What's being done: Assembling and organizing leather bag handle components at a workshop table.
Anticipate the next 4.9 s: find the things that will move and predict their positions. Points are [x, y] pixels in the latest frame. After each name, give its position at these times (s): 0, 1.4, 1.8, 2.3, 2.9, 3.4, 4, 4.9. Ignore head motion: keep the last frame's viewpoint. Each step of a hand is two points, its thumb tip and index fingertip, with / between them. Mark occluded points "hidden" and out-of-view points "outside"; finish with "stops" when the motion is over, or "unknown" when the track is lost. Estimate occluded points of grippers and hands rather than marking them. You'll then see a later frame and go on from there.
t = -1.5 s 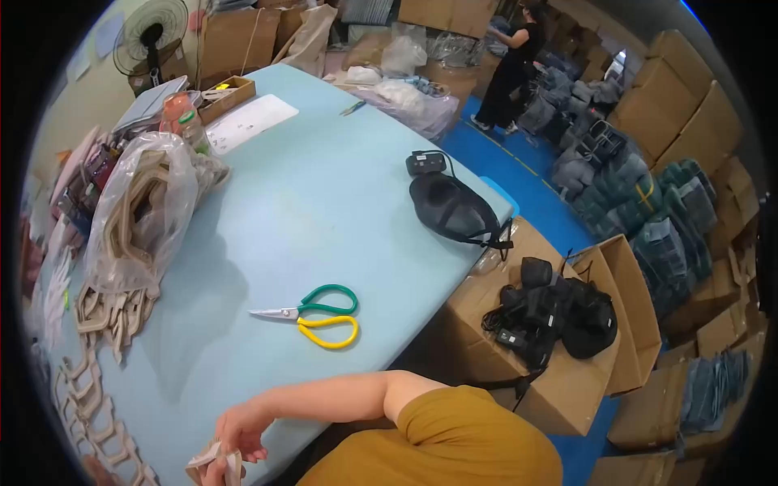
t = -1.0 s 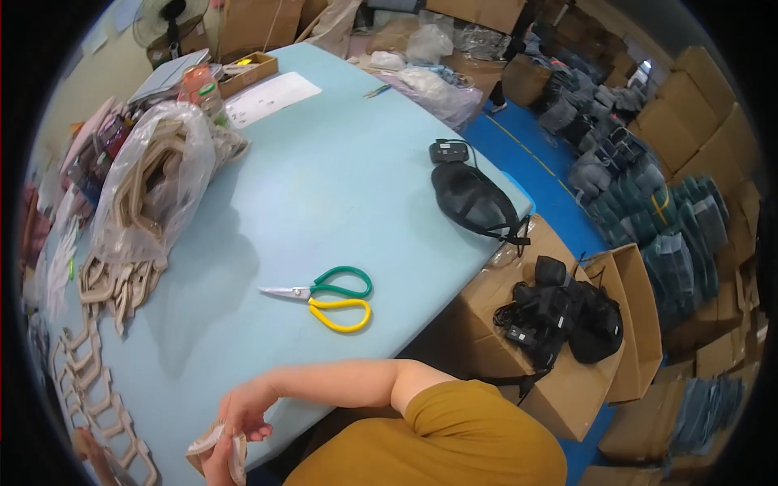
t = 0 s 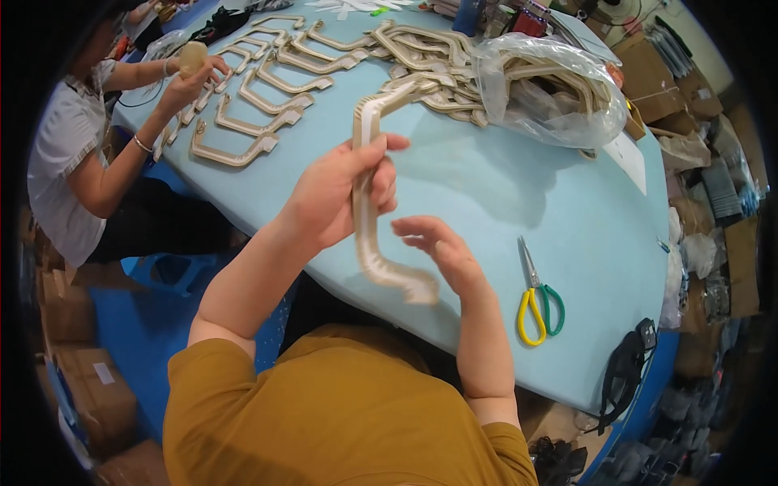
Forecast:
beige leather handle with white lining: [363, 194] [360, 203] [362, 211] [362, 212] [355, 215] [349, 214] [347, 216] [344, 211]
left hand: [374, 143]/[401, 146] [395, 236]/[403, 235] [393, 222]/[390, 229] [389, 233]/[376, 240] [382, 255]/[369, 259] [382, 251]/[372, 255] [382, 262]/[373, 263] [391, 257]/[384, 258]
right hand: [438, 243]/[402, 222] [413, 234]/[409, 235] [416, 237]/[414, 237] [417, 240]/[416, 238] [413, 267]/[413, 269] [418, 260]/[412, 257] [410, 268]/[409, 269] [403, 261]/[408, 251]

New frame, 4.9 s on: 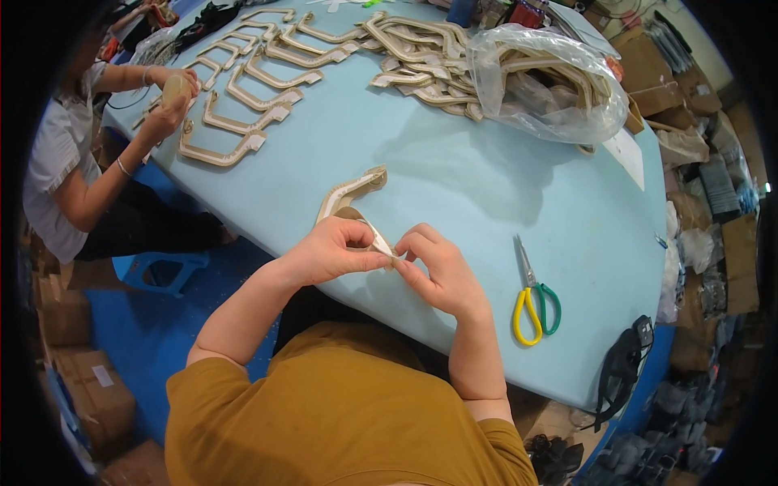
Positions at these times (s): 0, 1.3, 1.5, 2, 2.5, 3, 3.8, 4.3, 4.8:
beige leather handle with white lining: [336, 211] [357, 214] [359, 217] [360, 200] [357, 235] [346, 223] [345, 199] [354, 205] [359, 208]
left hand: [384, 259]/[378, 260] [397, 262]/[405, 248] [398, 262]/[409, 246] [383, 240]/[394, 236] [394, 268]/[407, 263] [394, 258]/[392, 257] [401, 237]/[407, 223] [399, 239]/[418, 231] [420, 238]/[429, 241]
right hand: [397, 264]/[402, 253] [395, 255]/[401, 250] [400, 249]/[402, 251] [405, 239]/[409, 243] [414, 267]/[399, 277] [400, 253]/[405, 273] [425, 217]/[420, 238] [414, 232]/[410, 247] [427, 237]/[420, 245]

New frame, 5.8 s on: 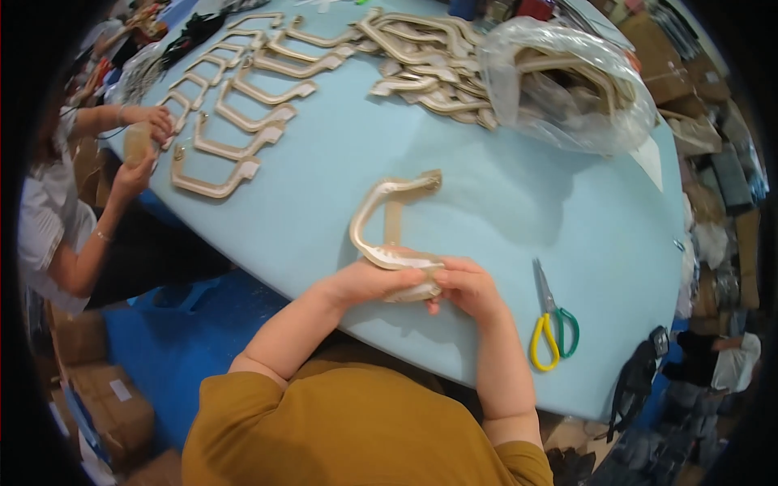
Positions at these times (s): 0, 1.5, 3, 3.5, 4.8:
beige leather handle with white lining: [359, 236] [406, 250] [182, 233] [183, 205] [180, 204]
left hand: [426, 275]/[445, 276] [405, 275]/[412, 259] [204, 226]/[208, 220] [198, 197]/[190, 195] [255, 299]/[242, 284]
right hand: [441, 270]/[420, 273] [409, 291]/[411, 262] [231, 191]/[222, 186] [241, 178]/[231, 166] [352, 225]/[347, 223]

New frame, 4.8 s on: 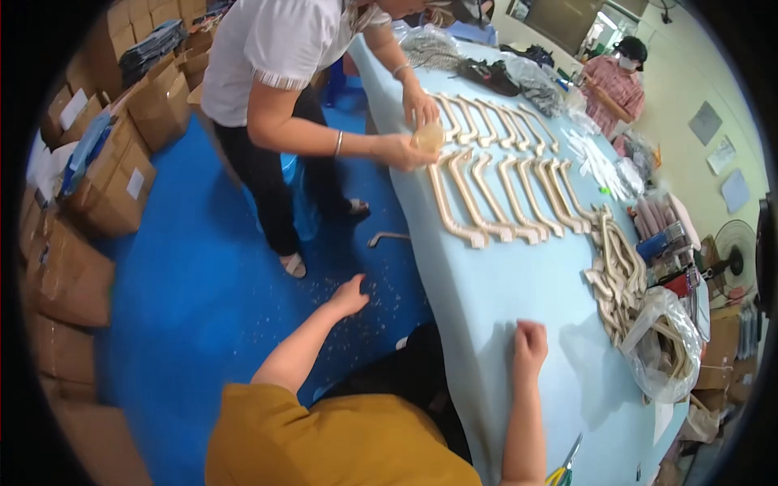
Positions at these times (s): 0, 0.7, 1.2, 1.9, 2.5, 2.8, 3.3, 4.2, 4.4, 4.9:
left hand: [366, 296]/[363, 274] [376, 299]/[373, 277] [379, 314]/[380, 303] [506, 382]/[509, 383] [538, 352]/[532, 357] [543, 382]/[538, 380] [548, 394]/[544, 395] [545, 210]/[548, 208] [543, 213]/[543, 211] [575, 243]/[591, 241]
right hand: [520, 331]/[519, 327] [522, 352]/[520, 345] [519, 390]/[521, 383] [505, 428]/[511, 425] [504, 425]/[507, 424] [506, 430]/[518, 419] [525, 423]/[539, 409] [533, 378]/[536, 370] [532, 380]/[535, 371] [526, 363]/[531, 357]

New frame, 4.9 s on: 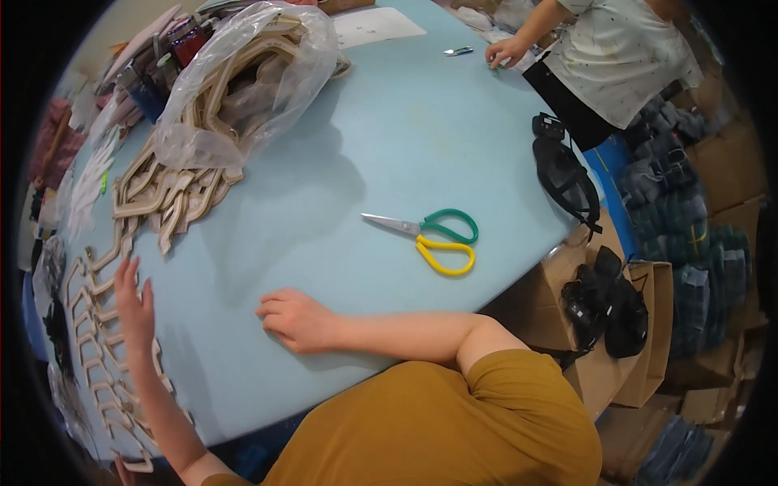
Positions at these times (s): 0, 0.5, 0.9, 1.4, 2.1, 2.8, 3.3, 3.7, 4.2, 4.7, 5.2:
left hand: [142, 282]/[134, 258] [251, 307]/[240, 288] [253, 309]/[249, 299] [256, 300]/[254, 292] [259, 299]/[255, 291] [239, 315]/[236, 305] [239, 315]/[236, 304] [238, 316]/[235, 308] [211, 316]/[206, 309] [63, 309]/[66, 310] [82, 264]/[82, 277]
right hand: [278, 332]/[269, 328] [288, 336]/[267, 321] [296, 324]/[274, 315] [297, 314]/[278, 308] [298, 315]/[279, 310] [279, 331]/[268, 325] [280, 332]/[267, 324] [278, 333]/[272, 329] [257, 313]/[250, 307] [192, 352]/[193, 352] [198, 356]/[193, 358]

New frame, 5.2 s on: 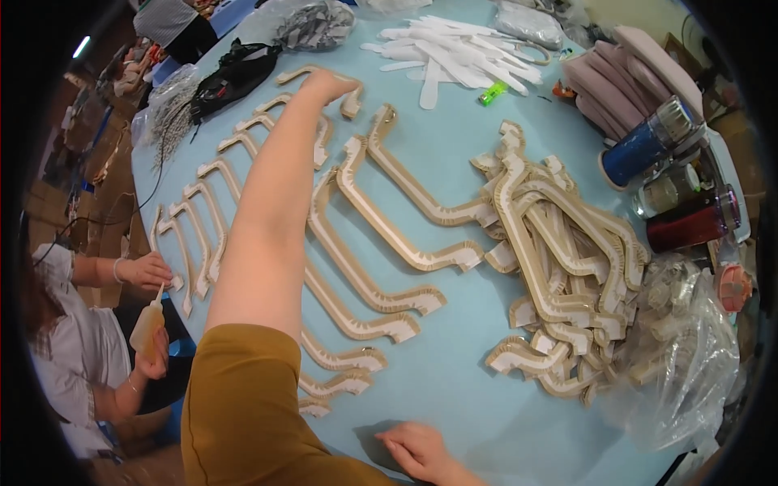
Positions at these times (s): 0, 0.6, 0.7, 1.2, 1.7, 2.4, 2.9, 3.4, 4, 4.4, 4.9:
beige leather handle with white lining: [322, 73] [292, 19] outside outside outside outside [472, 485] outside outside [468, 485] outside
left hand: [351, 91]/[332, 94] [315, 4]/[307, 14] outside outside outside outside outside outside outside stops
right hand: [388, 442]/[380, 437] [383, 433]/[377, 430] [379, 428]/[373, 426] outside outside outside outside outside outside outside outside

